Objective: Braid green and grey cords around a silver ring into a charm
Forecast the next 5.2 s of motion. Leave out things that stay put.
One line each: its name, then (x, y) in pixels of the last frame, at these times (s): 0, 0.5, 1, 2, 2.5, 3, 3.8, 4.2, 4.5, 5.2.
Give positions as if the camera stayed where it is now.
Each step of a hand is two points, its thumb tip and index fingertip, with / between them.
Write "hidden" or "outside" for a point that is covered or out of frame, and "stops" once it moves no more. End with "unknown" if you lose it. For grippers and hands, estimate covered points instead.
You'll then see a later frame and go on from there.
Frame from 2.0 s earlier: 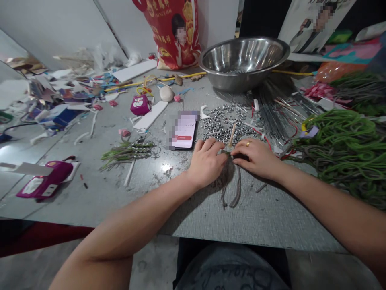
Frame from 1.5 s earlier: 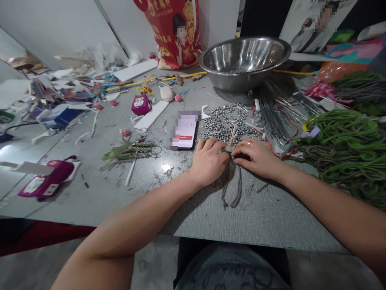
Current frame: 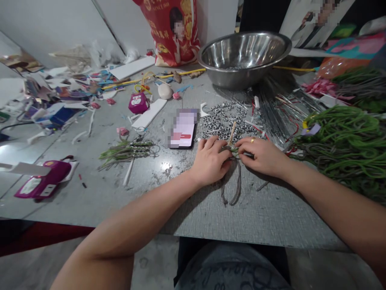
left hand: (229, 161)/(230, 157) (232, 158)/(231, 155) (229, 160)/(235, 155) (231, 163)/(230, 157) (240, 162)/(228, 157) (234, 154)/(227, 159) (233, 154)/(226, 160) (232, 156)/(229, 160) (223, 158)/(225, 159) (228, 160)/(226, 163)
right hand: (240, 155)/(239, 158) (239, 156)/(238, 159) (258, 143)/(260, 148) (245, 154)/(245, 158) (233, 156)/(233, 157) (233, 155)/(229, 153) (235, 157)/(229, 157) (236, 155)/(234, 157) (237, 155)/(237, 157) (239, 160)/(239, 163)

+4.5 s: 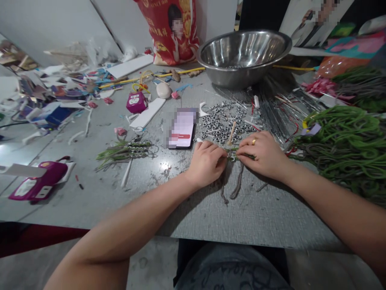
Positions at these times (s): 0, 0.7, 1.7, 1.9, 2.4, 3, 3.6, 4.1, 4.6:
left hand: (222, 159)/(224, 159) (228, 160)/(226, 163) (232, 161)/(226, 163) (231, 162)/(226, 164) (230, 159)/(228, 160) (231, 158)/(226, 162) (230, 158)/(229, 160) (223, 157)/(226, 158) (220, 158)/(223, 160)
right hand: (236, 155)/(236, 158) (239, 160)/(239, 163) (241, 158)/(239, 161) (239, 156)/(238, 159) (237, 157)/(237, 160) (236, 157)/(233, 161) (236, 159)/(231, 159) (241, 154)/(237, 153) (247, 157)/(250, 162)

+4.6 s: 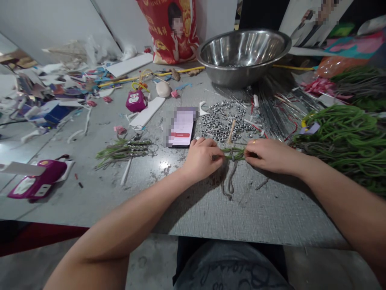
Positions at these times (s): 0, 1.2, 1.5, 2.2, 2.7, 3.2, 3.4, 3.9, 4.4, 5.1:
left hand: (220, 157)/(222, 158) (224, 159)/(223, 162) (221, 158)/(223, 163) (225, 165)/(224, 167) (222, 162)/(226, 163) (220, 163)/(225, 164) (225, 166)/(223, 165) (220, 163)/(220, 165) (218, 167)/(219, 169) (221, 171)/(220, 171)
right hand: (246, 156)/(249, 161) (250, 161)/(251, 164) (251, 160)/(252, 164) (237, 159)/(234, 157) (235, 159)/(235, 162) (235, 161)/(233, 163) (234, 163)/(230, 159) (251, 165)/(251, 168) (255, 164)/(257, 169) (254, 152)/(252, 154)

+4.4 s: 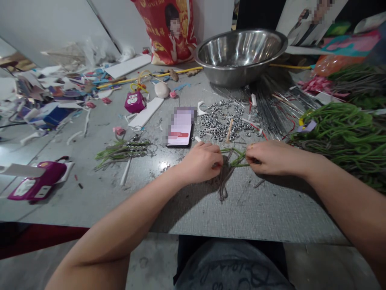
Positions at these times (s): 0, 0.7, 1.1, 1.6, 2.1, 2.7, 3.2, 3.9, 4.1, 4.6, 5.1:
left hand: (216, 166)/(218, 168) (220, 170)/(218, 170) (219, 167)/(218, 170) (209, 165)/(209, 170) (200, 160)/(200, 165) (215, 160)/(225, 155) (217, 158)/(229, 157) (227, 164)/(230, 158) stops
right hand: (254, 163)/(255, 167) (252, 151)/(251, 153) (245, 153)/(244, 157) (257, 146)/(258, 151) (265, 143)/(265, 149) (230, 154)/(233, 151) (232, 166)/(232, 162) (238, 165)/(235, 165) (238, 181)/(231, 182) (247, 171)/(248, 174) (238, 164)/(240, 168)

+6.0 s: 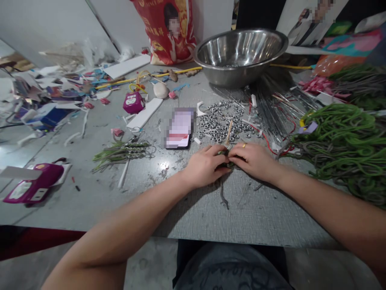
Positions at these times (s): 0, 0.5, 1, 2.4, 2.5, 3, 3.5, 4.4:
left hand: (229, 169)/(228, 163) (227, 165)/(226, 160) (226, 162)/(224, 160) (240, 189)/(227, 158) (239, 192)/(229, 156) (228, 163)/(227, 155) (215, 162)/(226, 159) (215, 157)/(224, 156)
right hand: (230, 157)/(228, 160) (232, 164)/(231, 165) (230, 161)/(231, 164) (245, 147)/(240, 147) (246, 146)/(241, 146) (240, 154)/(232, 156) (232, 178)/(245, 177) (233, 165)/(234, 162)

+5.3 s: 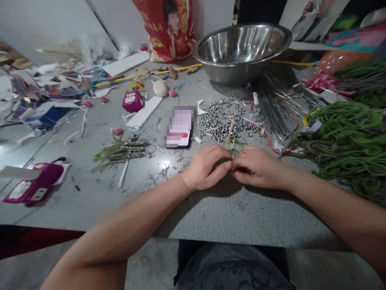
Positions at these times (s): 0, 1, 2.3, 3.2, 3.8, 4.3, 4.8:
left hand: (230, 164)/(231, 163) (229, 155)/(228, 156) (229, 167)/(228, 162) (228, 163)/(230, 163) (226, 176)/(228, 154) (233, 168)/(225, 143) (233, 170)/(226, 140)
right hand: (233, 173)/(234, 176) (231, 157)/(226, 155) (232, 164)/(235, 160) (234, 169)/(235, 169) (235, 171)/(241, 173) (238, 191)/(248, 196) (231, 185)/(239, 190)

